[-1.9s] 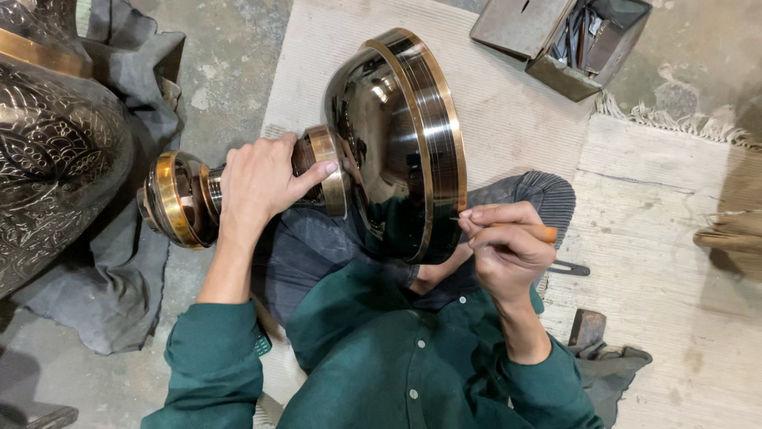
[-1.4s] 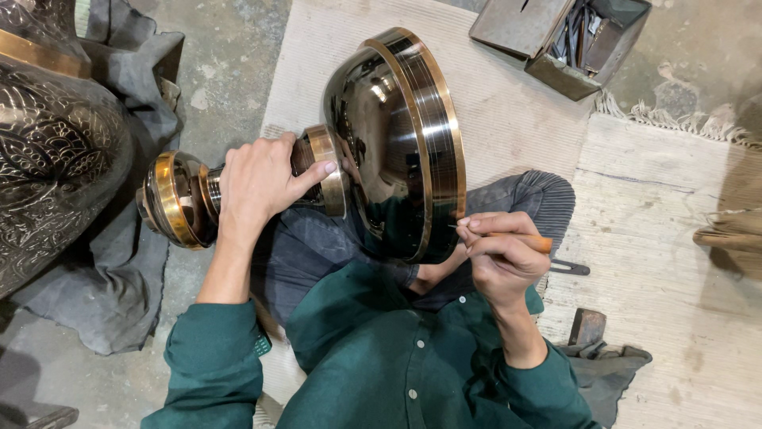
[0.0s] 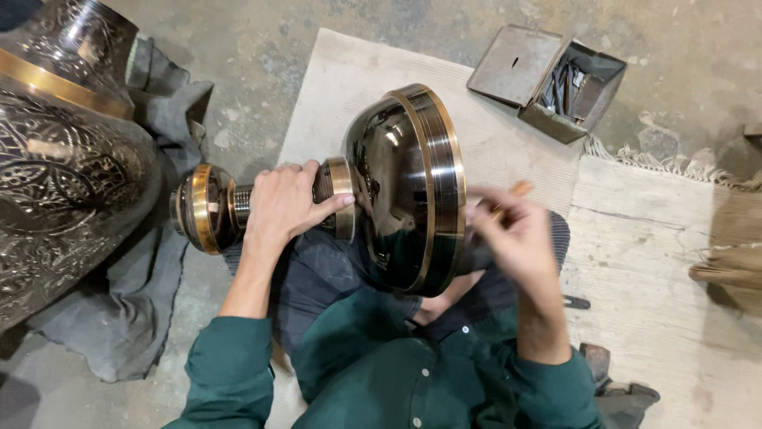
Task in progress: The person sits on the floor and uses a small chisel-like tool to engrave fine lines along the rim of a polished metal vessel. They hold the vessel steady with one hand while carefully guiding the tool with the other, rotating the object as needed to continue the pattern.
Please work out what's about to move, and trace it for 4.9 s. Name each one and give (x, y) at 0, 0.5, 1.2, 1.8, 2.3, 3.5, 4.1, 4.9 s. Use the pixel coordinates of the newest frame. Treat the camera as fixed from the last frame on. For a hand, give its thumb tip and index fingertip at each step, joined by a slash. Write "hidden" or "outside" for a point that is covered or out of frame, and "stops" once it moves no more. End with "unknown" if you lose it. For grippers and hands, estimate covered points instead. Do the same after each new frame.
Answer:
small engraving chisel with orange handle: (500, 203) (504, 149) (505, 158) (509, 176) (508, 194) (506, 236) (503, 250) (501, 256)
right hand: (465, 209)/(466, 193) (461, 153)/(467, 134) (464, 162)/(468, 158) (470, 179)/(470, 177) (468, 193)/(472, 197) (469, 229)/(471, 238) (464, 242)/(468, 254) (463, 246)/(467, 257)

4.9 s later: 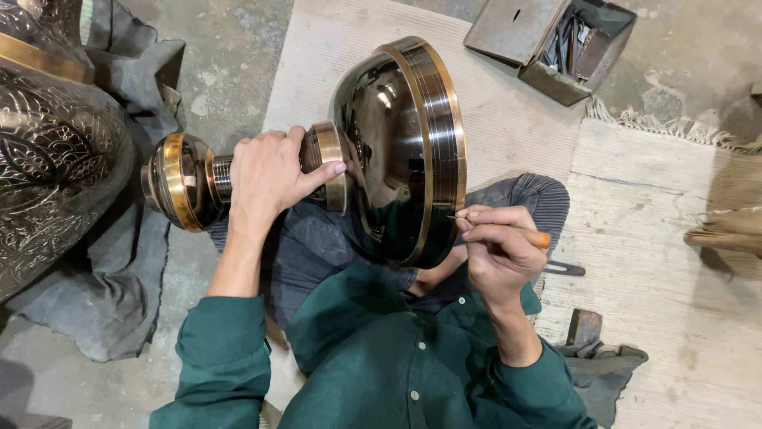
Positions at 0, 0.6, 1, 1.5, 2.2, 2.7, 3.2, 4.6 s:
small engraving chisel with orange handle: (502, 230) (500, 243) (495, 251) (463, 255) (535, 147) (509, 93) (508, 98) (512, 139)
left hand: (344, 168)/(296, 145) (345, 168)/(295, 144) (345, 168)/(294, 143) (331, 173)/(289, 136) (332, 185)/(279, 156) stops
right hand: (462, 219)/(467, 231) (464, 235)/(463, 245) (455, 239)/(460, 251) (443, 265)/(448, 262) (491, 159)/(498, 125) (462, 99)/(472, 81) (465, 107)/(467, 99) (468, 143)/(474, 146)

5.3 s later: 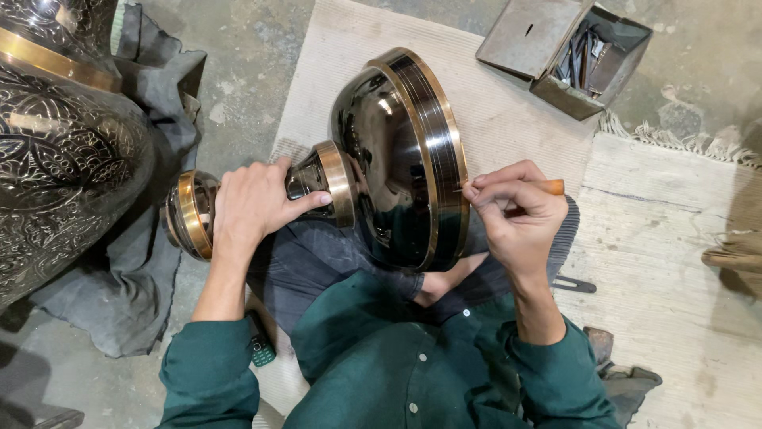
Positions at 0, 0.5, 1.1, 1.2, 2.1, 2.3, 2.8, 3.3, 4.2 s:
small engraving chisel with orange handle: (512, 188) (512, 207) (510, 226) (511, 227) (475, 251) (491, 203) (519, 110) (502, 109) (507, 122)
left hand: (332, 201)/(283, 171) (332, 202)/(281, 174) (332, 201)/(280, 175) (332, 200)/(281, 173) (334, 207)/(295, 151) stops
right hand: (470, 188)/(475, 196) (470, 204)/(477, 214) (469, 220)/(476, 232) (467, 222)/(475, 233) (446, 254)/(447, 253) (455, 210)/(458, 228) (471, 116)/(485, 79) (457, 115)/(464, 100) (461, 126)/(468, 123)

